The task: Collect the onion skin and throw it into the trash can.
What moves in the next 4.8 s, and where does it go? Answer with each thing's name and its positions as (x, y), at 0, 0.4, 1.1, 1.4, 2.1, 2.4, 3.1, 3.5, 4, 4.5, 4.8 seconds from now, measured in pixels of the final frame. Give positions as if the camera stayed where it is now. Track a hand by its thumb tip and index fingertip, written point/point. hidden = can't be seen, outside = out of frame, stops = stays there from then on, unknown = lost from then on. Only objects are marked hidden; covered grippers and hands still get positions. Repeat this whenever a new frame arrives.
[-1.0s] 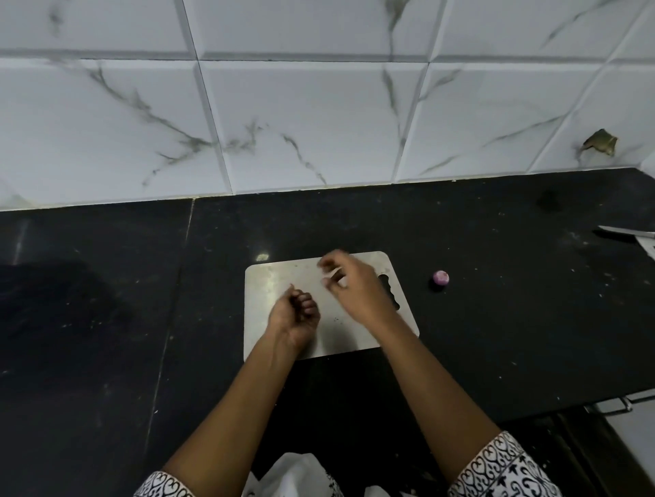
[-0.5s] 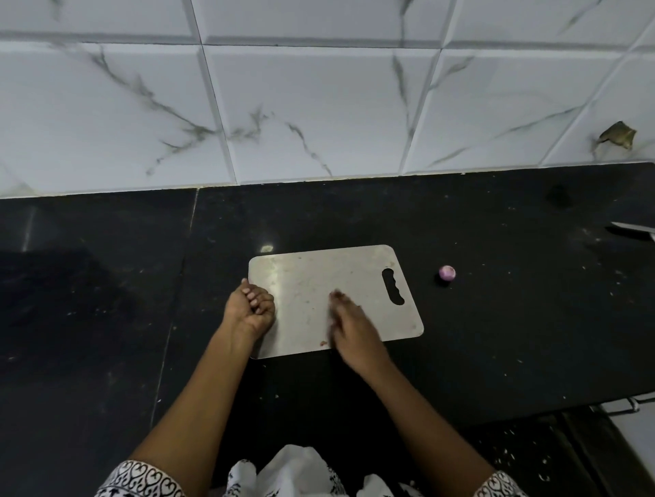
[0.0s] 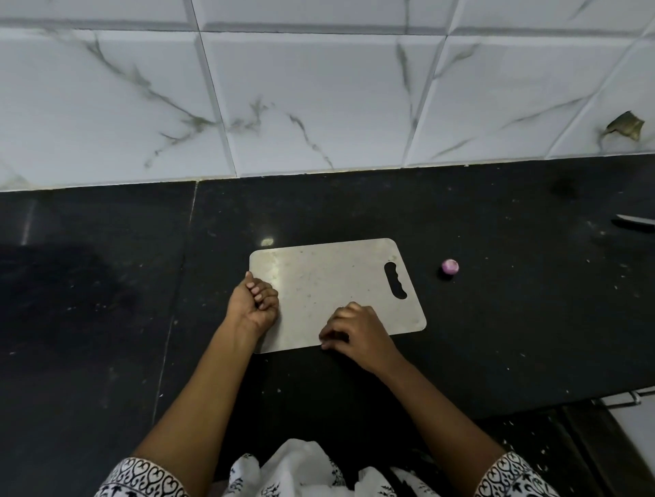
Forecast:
bunch of reddish onion skins: (257, 297) (259, 298) (260, 298) (245, 310) (238, 388) (252, 432) outside outside outside outside outside
left hand: (254, 270)/(250, 286) (255, 269)/(253, 285) (257, 270)/(255, 287) (240, 279)/(239, 299) (229, 346)/(227, 379) (242, 383)/(244, 424) outside outside (434, 476)/outside (437, 496)/outside (436, 485)/outside
right hand: (320, 342)/(321, 333) (373, 278)/(371, 276) (284, 286)/(283, 286) (320, 274)/(317, 278) (294, 375)/(299, 370) (339, 393)/(340, 390) outside outside outside/(437, 496) outside outside

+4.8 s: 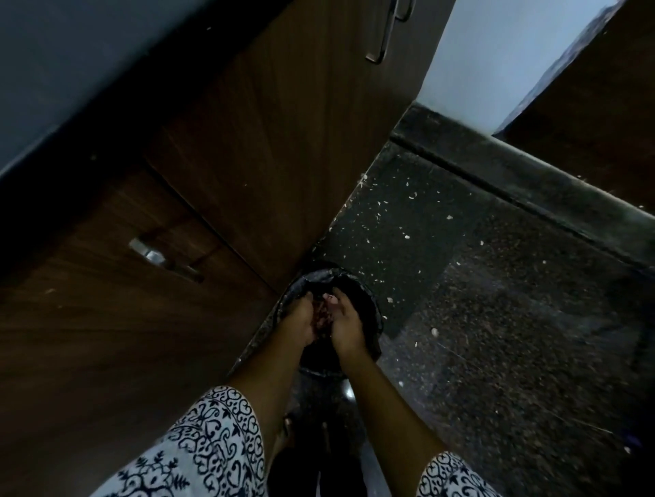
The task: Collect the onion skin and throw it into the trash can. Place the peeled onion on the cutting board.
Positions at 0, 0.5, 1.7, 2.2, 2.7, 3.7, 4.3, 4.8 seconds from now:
left hand: (311, 292)/(326, 303) (323, 306)/(322, 324) unknown
right hand: (331, 304)/(330, 295) (338, 310)/(340, 315) outside outside outside outside outside outside

